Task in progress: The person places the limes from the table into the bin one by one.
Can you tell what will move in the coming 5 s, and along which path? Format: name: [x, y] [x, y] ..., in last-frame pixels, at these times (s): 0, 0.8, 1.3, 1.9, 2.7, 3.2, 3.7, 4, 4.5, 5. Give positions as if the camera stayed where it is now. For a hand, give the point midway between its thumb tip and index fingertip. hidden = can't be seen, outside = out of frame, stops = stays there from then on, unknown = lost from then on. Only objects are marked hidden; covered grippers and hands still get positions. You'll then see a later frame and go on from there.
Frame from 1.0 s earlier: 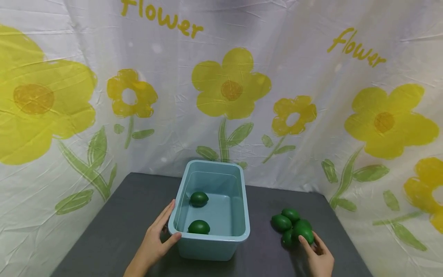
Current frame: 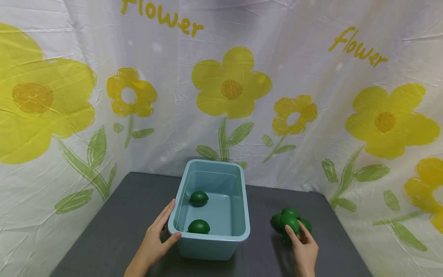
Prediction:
green lime: [289, 223] [277, 210] [269, 202] [263, 193] [243, 185] [234, 188] [203, 208] stops
right hand: [288, 220] [275, 206] [269, 199] [261, 192] [241, 184] [231, 183] [232, 184] [234, 186] [244, 192] [259, 200]

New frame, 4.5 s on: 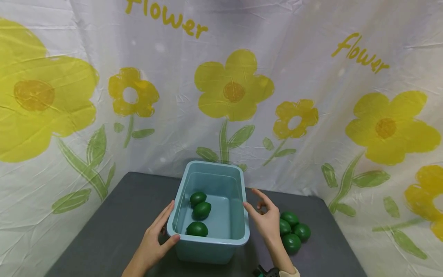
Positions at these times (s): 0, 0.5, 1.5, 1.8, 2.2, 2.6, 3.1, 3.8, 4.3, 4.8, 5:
green lime: [291, 243] [291, 243] [291, 243] [291, 243] [291, 243] [293, 243] [293, 243] [293, 242] [295, 237] [295, 234] [295, 232]
right hand: [244, 195] [259, 204] [283, 225] [288, 231] [288, 237] [288, 241] [288, 241] [289, 241] [291, 236] [291, 232] [290, 230]

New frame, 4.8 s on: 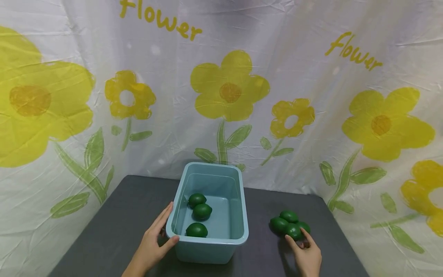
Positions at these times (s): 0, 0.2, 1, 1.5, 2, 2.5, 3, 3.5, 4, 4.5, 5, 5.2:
green lime: [293, 232] [293, 230] [282, 221] [273, 210] [266, 203] [252, 201] [244, 201] [240, 202] [213, 238] stops
right hand: [290, 230] [289, 229] [279, 217] [270, 208] [262, 201] [250, 199] [241, 199] [236, 200] [238, 200] [249, 198] [260, 199] [264, 200]

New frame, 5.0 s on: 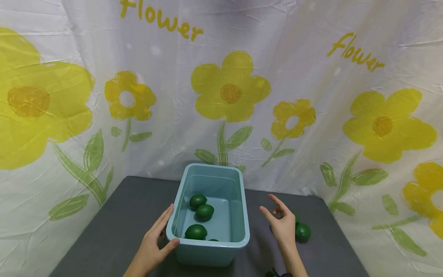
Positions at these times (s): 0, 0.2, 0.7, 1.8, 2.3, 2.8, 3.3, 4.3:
green lime: [282, 230] [282, 230] [282, 230] [282, 230] [281, 228] [282, 227] [282, 226] [279, 215]
right hand: [261, 200] [265, 201] [274, 209] [279, 226] [276, 226] [279, 227] [278, 226] [277, 214]

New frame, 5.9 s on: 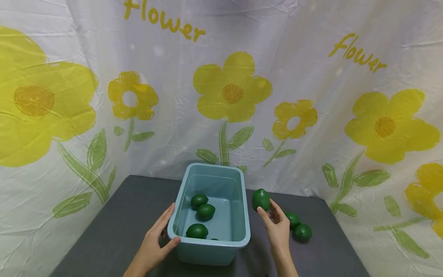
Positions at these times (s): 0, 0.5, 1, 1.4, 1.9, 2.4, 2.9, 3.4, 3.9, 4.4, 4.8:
green lime: [261, 200] [252, 199] [246, 197] [240, 196] [226, 228] stops
right hand: [259, 201] [251, 200] [244, 198] [238, 197] [238, 197] [243, 201] [258, 207] [274, 216] [285, 221] [295, 223] [298, 226]

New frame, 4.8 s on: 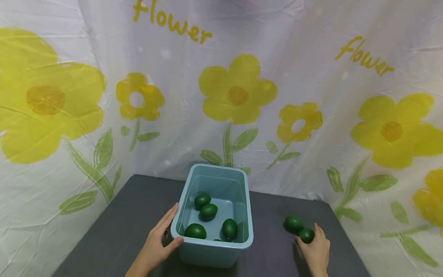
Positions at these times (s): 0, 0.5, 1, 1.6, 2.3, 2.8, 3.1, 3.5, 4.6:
green lime: [306, 235] [307, 236] [306, 236] [306, 235] [299, 225] [287, 219] [282, 215] [275, 210] [254, 204]
right hand: [301, 229] [302, 232] [302, 234] [302, 232] [296, 220] [284, 212] [279, 209] [272, 205] [252, 200]

